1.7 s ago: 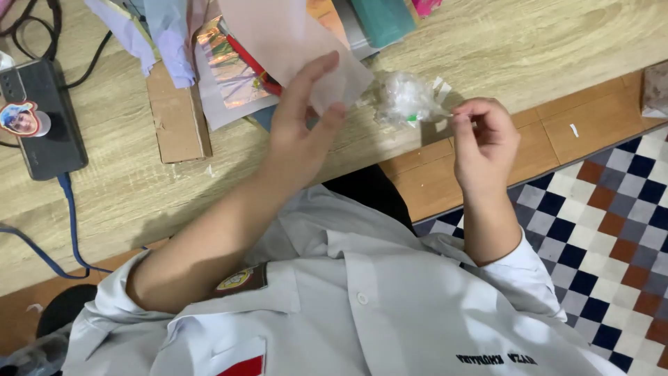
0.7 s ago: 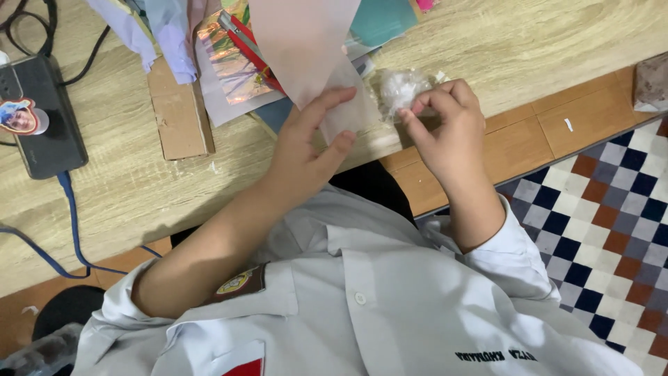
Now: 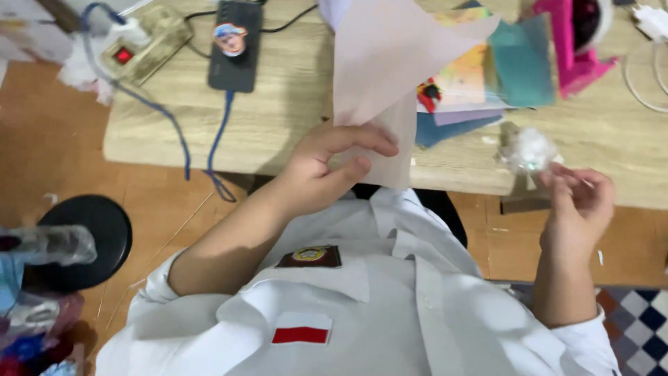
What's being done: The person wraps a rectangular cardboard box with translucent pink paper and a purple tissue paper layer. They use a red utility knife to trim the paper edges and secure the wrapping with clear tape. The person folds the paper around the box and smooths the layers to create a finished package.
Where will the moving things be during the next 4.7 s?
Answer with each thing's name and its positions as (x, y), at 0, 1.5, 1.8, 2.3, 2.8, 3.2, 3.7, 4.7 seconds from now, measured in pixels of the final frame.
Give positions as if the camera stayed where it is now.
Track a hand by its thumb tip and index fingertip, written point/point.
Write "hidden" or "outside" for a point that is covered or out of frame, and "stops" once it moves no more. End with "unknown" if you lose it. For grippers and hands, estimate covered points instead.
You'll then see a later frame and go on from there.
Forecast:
translucent pink paper sheet: (384, 73) (386, 112) (419, 62) (424, 87) (479, 58) (445, 86) (469, 98) (446, 122)
left hand: (372, 156)/(391, 154) (352, 191)/(369, 187) (359, 127)/(380, 103) (328, 132)/(343, 130) (258, 195)/(259, 201) (241, 275)/(242, 280) (268, 214)/(253, 228) (272, 225)/(256, 238)
right hand: (556, 177)/(576, 176) (413, 165)/(398, 126) (416, 103)/(418, 100) (428, 102)/(426, 99) (461, 90)/(458, 81) (433, 122)/(432, 114) (456, 130)/(455, 119) (459, 140)/(447, 120)

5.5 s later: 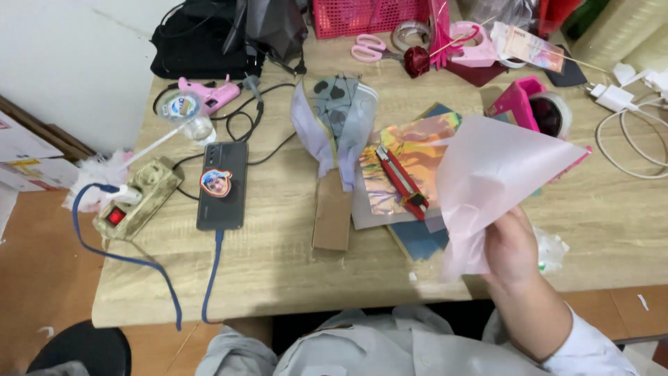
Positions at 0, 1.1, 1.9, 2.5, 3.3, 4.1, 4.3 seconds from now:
translucent pink paper sheet: (491, 183) (397, 164) (381, 158) (360, 157) (377, 157) stops
right hand: (483, 200)/(475, 185) (403, 177)/(394, 175) (392, 175)/(388, 177) (401, 165)/(404, 170) (408, 149)/(406, 144) (397, 147)/(384, 135) (393, 148)/(384, 136)

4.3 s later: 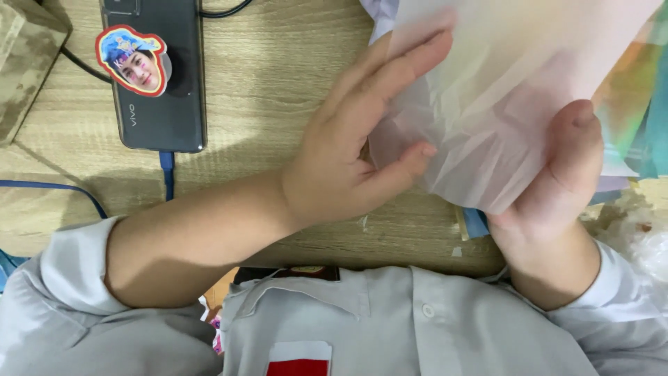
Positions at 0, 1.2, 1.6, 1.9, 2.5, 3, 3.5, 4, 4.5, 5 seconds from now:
translucent pink paper sheet: (501, 94) (508, 72) (499, 74) (478, 73) (547, 34) (650, 105) (623, 94) outside outside outside
red utility knife: hidden hidden hidden hidden (598, 199) (547, 208) (518, 213) outside outside outside
teal wrapping sheet: (655, 131) (655, 131) (655, 131) (655, 131) (655, 131) (655, 131) (655, 131) (655, 131) (655, 131) outside
left hand: (435, 136)/(441, 43) (401, 111)/(422, 24) (398, 112)/(423, 20) (409, 135)/(468, 55) (455, 114)/outside (549, 198)/(596, 77) (520, 143)/(588, 58) (588, 119)/outside outside outside
right hand: (583, 107)/(529, 21) (564, 98)/(614, 73) (553, 101)/(632, 55) (521, 122)/(549, 59) outside (492, 182)/(521, 156) (487, 188)/(509, 182) outside outside outside

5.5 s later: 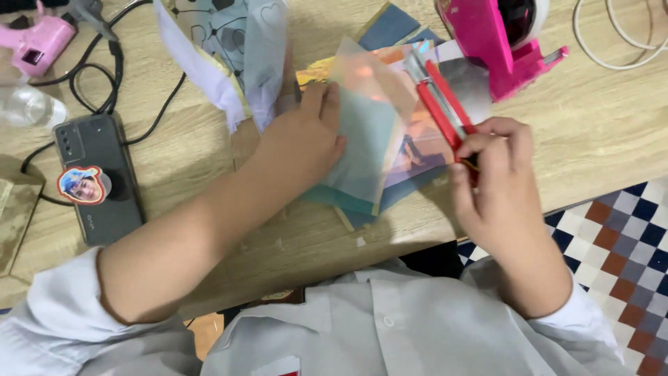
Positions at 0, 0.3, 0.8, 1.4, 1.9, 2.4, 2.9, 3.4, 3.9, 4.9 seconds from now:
translucent pink paper sheet: (365, 120) (358, 127) (335, 110) stops
red utility knife: (444, 110) (378, 131) (357, 133) stops
cardboard box wrapped in purple paper (bouquet): (245, 104) (245, 104) (245, 104) (236, 115) (244, 127) (234, 127) (236, 113) (254, 112) (250, 112) (230, 126)
teal wrapping sheet: (355, 157) (339, 164) (268, 137) stops
left hand: (339, 143)/(332, 90) (337, 148)/(322, 112) (248, 139)/(226, 128) (226, 152)/(213, 116) (213, 164)/(212, 123) (234, 193)/(193, 129) (231, 170)/(175, 129) (243, 175)/(193, 128) (246, 157)/(216, 122) (192, 151)/(189, 148)
right hand: (459, 163)/(465, 149) (388, 170)/(383, 135) (335, 165)/(329, 143) (261, 164)/(258, 108) (273, 177)/(265, 110) (266, 208)/(254, 116) (282, 178)/(258, 113) (266, 178)/(271, 125) (260, 173)/(271, 118) (252, 187)/(261, 134)

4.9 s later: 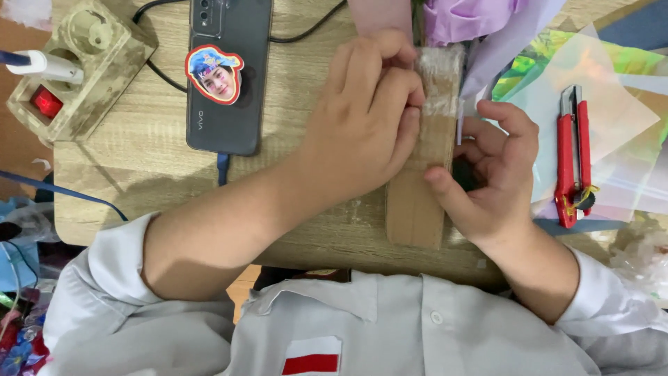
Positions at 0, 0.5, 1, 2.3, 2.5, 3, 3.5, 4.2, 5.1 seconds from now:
cardboard box wrapped in purple paper (bouquet): (436, 84) (435, 87) (441, 84) (439, 89) (442, 91) (455, 93) (445, 97) (446, 96) (468, 80)
left hand: (403, 103)/(406, 99) (399, 102)/(405, 107) (414, 114)/(417, 119) (418, 116)/(425, 121) (426, 114)/(425, 112) (432, 125)/(443, 105) (411, 109)/(420, 111) (426, 120)/(420, 118) (412, 99)/(405, 53)
right hand: (431, 172)/(483, 113) (429, 182)/(480, 128) (430, 172)/(486, 124) (423, 174)/(464, 111) (424, 174)/(470, 106) (425, 217)/(491, 112) (417, 202)/(475, 113) (417, 201)/(480, 111) (486, 160)/(522, 85)

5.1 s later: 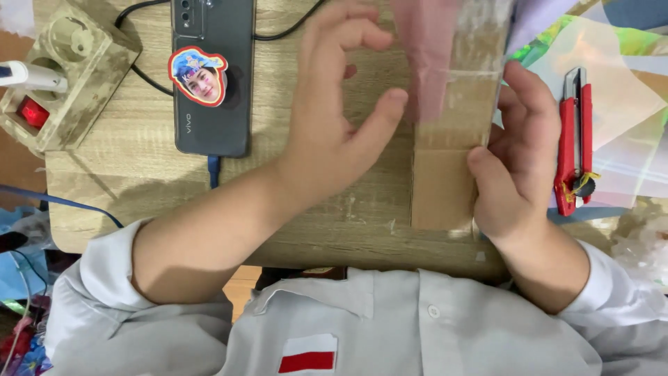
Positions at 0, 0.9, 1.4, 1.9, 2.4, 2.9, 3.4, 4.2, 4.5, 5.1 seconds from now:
cardboard box wrapped in purple paper (bouquet): (459, 68) (454, 106) (442, 118) (442, 98) (455, 91) (458, 89) (458, 93) (444, 99) (437, 99) (430, 101)
left hand: (399, 92)/(389, 44) (422, 143)/(421, 66) (427, 160)/(421, 59) (420, 142)/(392, 17) (440, 150)/(393, 18) (445, 165)/(400, 18) (444, 171)/(408, 24) (416, 120)/(402, 111) (405, 117)/(399, 113) (393, 107)/(391, 107)
right hand: (480, 151)/(515, 71) (446, 146)/(457, 111) (470, 170)/(493, 145) (466, 151)/(497, 128) (486, 130)/(512, 120) (485, 128)/(485, 111) (483, 131)/(488, 121) (463, 158)/(472, 108) (450, 163)/(482, 105) (446, 156)/(446, 113)

